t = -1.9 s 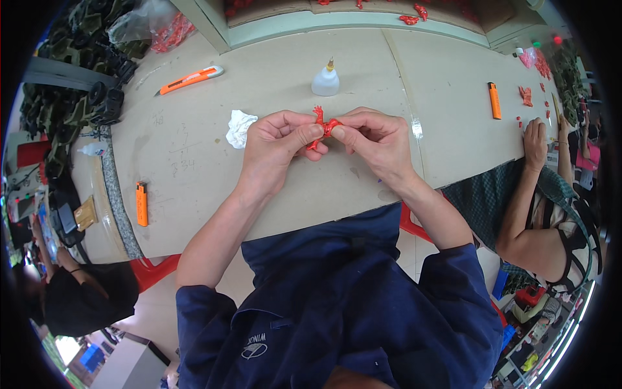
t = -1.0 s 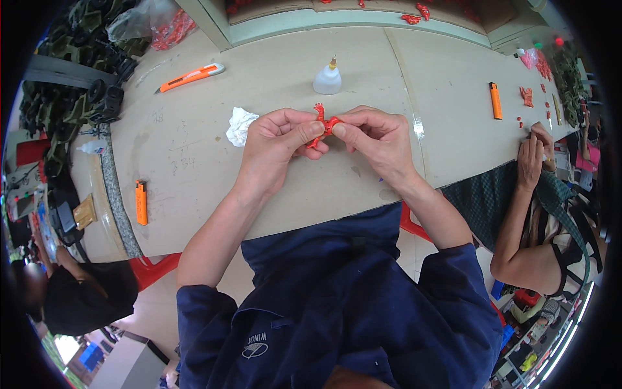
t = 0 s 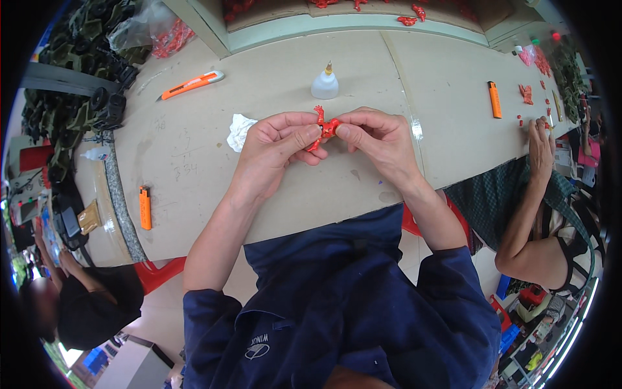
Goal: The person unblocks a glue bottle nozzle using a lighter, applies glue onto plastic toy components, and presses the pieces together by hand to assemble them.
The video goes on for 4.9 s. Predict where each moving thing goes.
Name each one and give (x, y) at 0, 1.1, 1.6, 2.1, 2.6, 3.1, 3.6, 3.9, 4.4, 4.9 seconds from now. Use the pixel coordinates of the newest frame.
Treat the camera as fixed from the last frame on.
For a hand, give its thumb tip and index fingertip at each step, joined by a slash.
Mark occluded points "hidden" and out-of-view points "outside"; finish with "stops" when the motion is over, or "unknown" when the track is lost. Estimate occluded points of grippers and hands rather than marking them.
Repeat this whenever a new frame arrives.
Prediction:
red plastic toy figure: (325, 128) (331, 136) (331, 136) (330, 135) (329, 132) (328, 131) (328, 130) (331, 132) (392, 29) (385, 6)
left hand: (315, 127)/(321, 119) (320, 138)/(323, 129) (320, 138)/(323, 129) (319, 136)/(322, 127) (319, 134)/(322, 125) (318, 134)/(321, 125) (318, 134)/(321, 125) (319, 132)/(324, 123) (309, 119)/(317, 121) (282, 48)/(281, 47)
right hand: (341, 130)/(334, 123) (342, 139)/(343, 130) (341, 139)/(343, 131) (340, 138)/(341, 129) (341, 137)/(340, 129) (340, 135)/(339, 127) (340, 135)/(338, 128) (345, 136)/(340, 129) (407, 31)/(402, 29) (399, 13)/(402, 5)

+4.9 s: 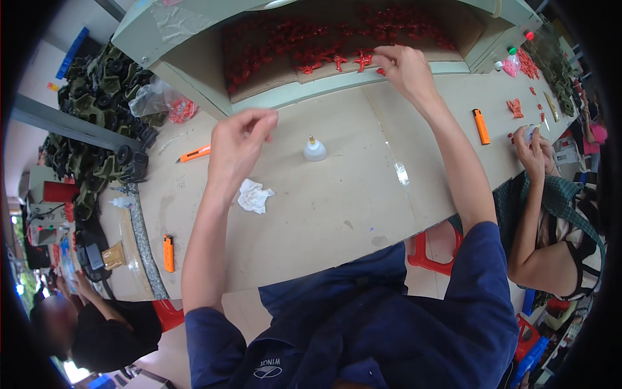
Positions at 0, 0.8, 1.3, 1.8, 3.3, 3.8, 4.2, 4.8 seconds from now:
white glue bottle with yellow nozzle: (314, 150) (327, 128) (328, 162) (331, 172) (328, 168) (325, 173) (322, 174) (322, 140)
red plastic toy body: hidden (271, 117) (278, 174) (277, 176) (275, 172) (271, 173) stops
left hand: (273, 119)/(273, 117) (280, 125)/(274, 111) (271, 178)/(282, 164) (270, 179)/(280, 163) (268, 176)/(276, 163) (267, 177)/(270, 162) (269, 177)/(270, 162) (261, 174)/(269, 162)
right hand: (375, 63)/(377, 53) (326, 133)/(319, 118) (319, 174)/(316, 151) (322, 184)/(320, 158) (322, 180)/(321, 157) (321, 183)/(320, 162) (319, 187)/(319, 164) (325, 151)/(323, 128)

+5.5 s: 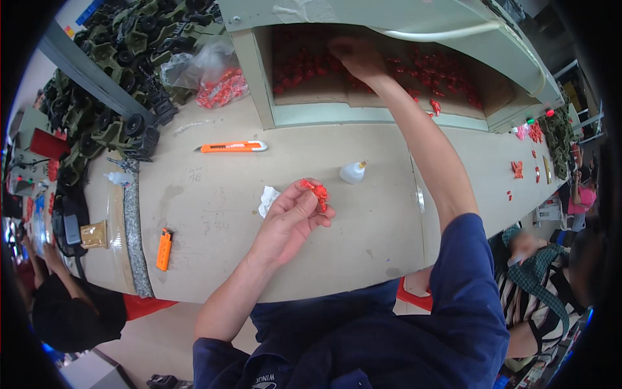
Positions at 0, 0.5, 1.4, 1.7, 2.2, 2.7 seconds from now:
red plastic toy body: (318, 193) (319, 192) (345, 218) (346, 219) (344, 218) (341, 216)
small red plastic toy part: hidden hidden (366, 220) (356, 222) (357, 216) (353, 215)
left hand: (312, 195)/(320, 188) (310, 195)/(320, 187) (340, 221)/(347, 210) (343, 224)/(348, 211) (340, 222)/(342, 209) (338, 219)/(337, 213)
right hand: (333, 47)/(334, 41) (332, 21)/(337, 10) (370, 209)/(367, 212) (359, 211)/(359, 213) (360, 220)/(361, 215) (354, 221)/(355, 216)

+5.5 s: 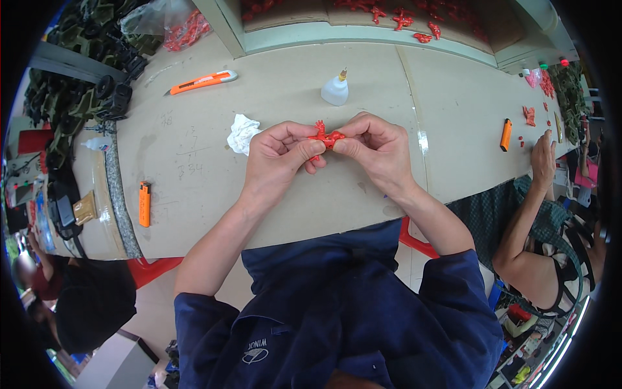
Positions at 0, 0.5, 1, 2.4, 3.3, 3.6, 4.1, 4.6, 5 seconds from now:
red plastic toy body: (323, 138) (323, 137) (322, 138) (323, 138) (323, 138) (323, 138) (323, 135) (324, 134) (270, 88)
small red plastic toy part: hidden (336, 136) (337, 136) (336, 136) (336, 136) (336, 135) (336, 133) (336, 131) (280, 79)

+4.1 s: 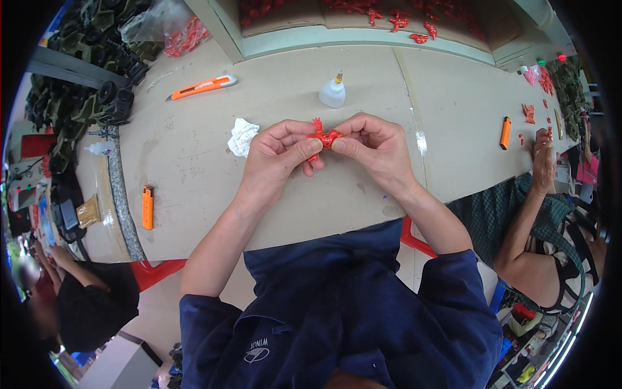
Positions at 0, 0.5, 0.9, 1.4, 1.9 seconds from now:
white glue bottle with yellow nozzle: (332, 93) (332, 93) (332, 93) (331, 98) (322, 103)
red plastic toy body: (321, 137) (322, 136) (268, 92) (336, 28) (367, 29)
small red plastic toy part: (333, 135) (334, 133) (278, 83) (348, 28) (376, 30)
left hand: (315, 140)/(318, 129) (315, 140)/(316, 128) (264, 99)/(264, 85) (326, 29)/(334, 20) (350, 28)/(365, 27)
right hand: (337, 141)/(336, 136) (342, 133)/(335, 130) (347, 124)/(350, 94) (325, 111)/(323, 92) (321, 118)/(317, 97)

